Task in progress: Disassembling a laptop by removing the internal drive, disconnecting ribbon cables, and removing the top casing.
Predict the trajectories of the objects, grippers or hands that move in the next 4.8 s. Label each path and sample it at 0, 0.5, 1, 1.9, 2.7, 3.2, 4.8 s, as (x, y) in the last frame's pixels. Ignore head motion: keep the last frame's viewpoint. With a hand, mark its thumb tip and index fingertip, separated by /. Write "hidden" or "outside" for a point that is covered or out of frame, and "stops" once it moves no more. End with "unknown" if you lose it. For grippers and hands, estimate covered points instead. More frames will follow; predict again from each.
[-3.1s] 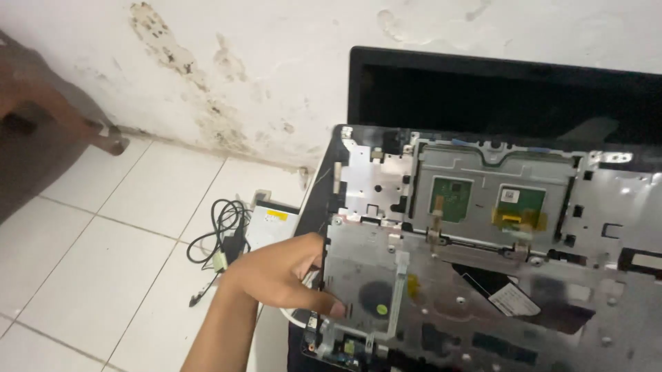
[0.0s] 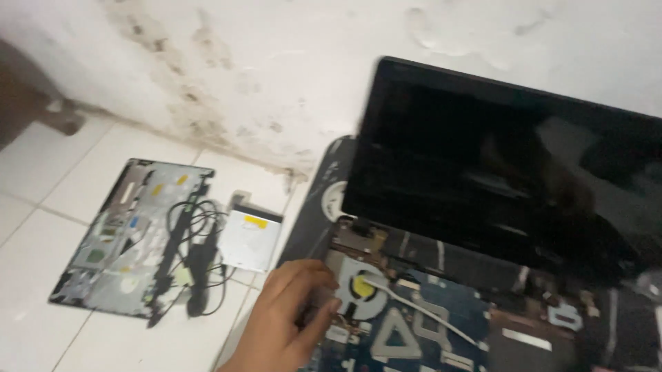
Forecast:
left hand: (332, 301)/(332, 285) (344, 288)/(343, 292) (348, 285)/(346, 288) (354, 280)/(350, 273) (346, 282)/(348, 277) (345, 278)/(349, 277) (315, 272)/(333, 265)

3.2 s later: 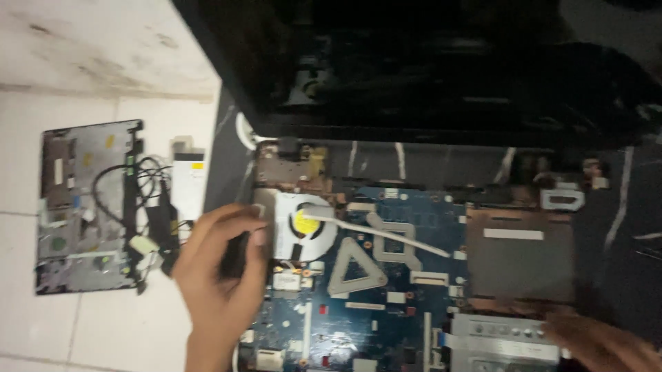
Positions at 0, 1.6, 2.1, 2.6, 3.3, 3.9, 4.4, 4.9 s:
white toothbrush: (374, 230) hidden hidden hidden (547, 258) stops
left hand: (256, 230)/(266, 225) (224, 228)/(244, 214) (255, 217)/(262, 199) (350, 204)/(349, 182) (341, 198)/(334, 194) (342, 200)/(335, 198) (340, 198)/(338, 194) (344, 204)/(336, 196)

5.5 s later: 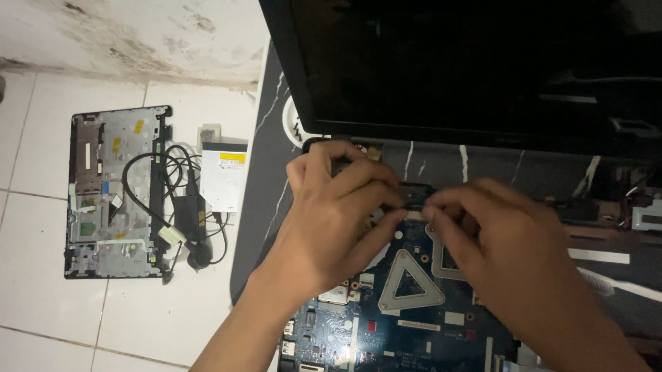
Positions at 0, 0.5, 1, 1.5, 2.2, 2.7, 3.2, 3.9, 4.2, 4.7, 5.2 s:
black display cable with connector: (415, 204) (416, 202) (420, 204) (425, 202) (434, 200) (418, 204) (413, 201) (414, 202) (416, 201) (410, 194) (411, 194)
left hand: (404, 211)/(397, 205) (412, 216)/(406, 199) (406, 216)/(403, 203) (425, 204)/(423, 205) (416, 201)/(417, 204) (400, 202)/(392, 204) (397, 195)/(396, 199) (400, 192)/(391, 205) (399, 186)/(387, 200) (394, 197)/(395, 192) (392, 203)/(397, 187)
right hand: (432, 217)/(428, 208) (432, 209)/(429, 212) (456, 213)/(449, 207) (478, 293)/(460, 246) (474, 291)/(455, 244) (443, 226)/(434, 209) (437, 218)/(438, 220) (432, 216)/(434, 217) (437, 208)/(440, 208) (499, 212)/(498, 204) (604, 250)/(607, 236)

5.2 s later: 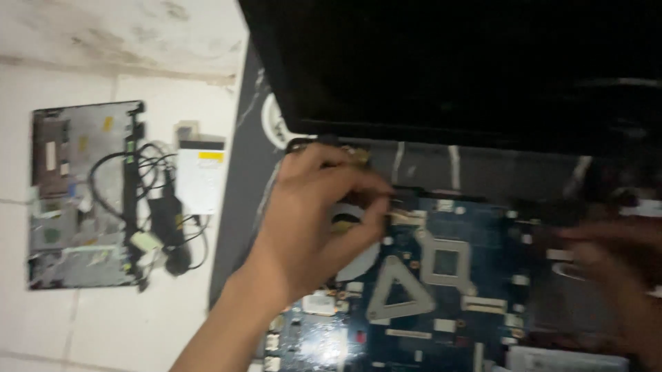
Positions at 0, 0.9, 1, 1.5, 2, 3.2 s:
white toothbrush: hidden (617, 264) (523, 259) (489, 246) (456, 220) (495, 175)
black display cable with connector: (403, 196) (380, 170) (379, 168) (378, 168) (381, 166) (394, 185)
left hand: (383, 205)/(388, 188) (366, 178)/(366, 162) (363, 176)/(363, 160) (361, 175)/(361, 153) (363, 176)/(364, 157) (377, 187)/(394, 169)
right hand: (587, 245)/(589, 232) (621, 295)/(615, 282) (564, 283)/(560, 268) (509, 256)/(506, 242) (494, 241)/(489, 236) (529, 200)/(519, 180)

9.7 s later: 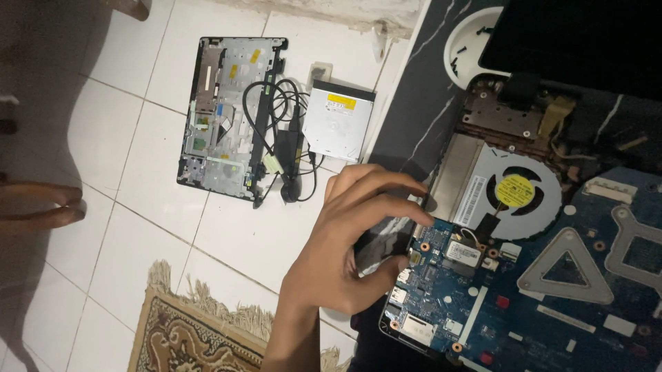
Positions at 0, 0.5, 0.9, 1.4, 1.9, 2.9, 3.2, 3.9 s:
left hand: (399, 265)/(428, 230) (399, 265)/(433, 221) (407, 257)/(431, 228) (410, 257)/(422, 241) outside outside outside outside

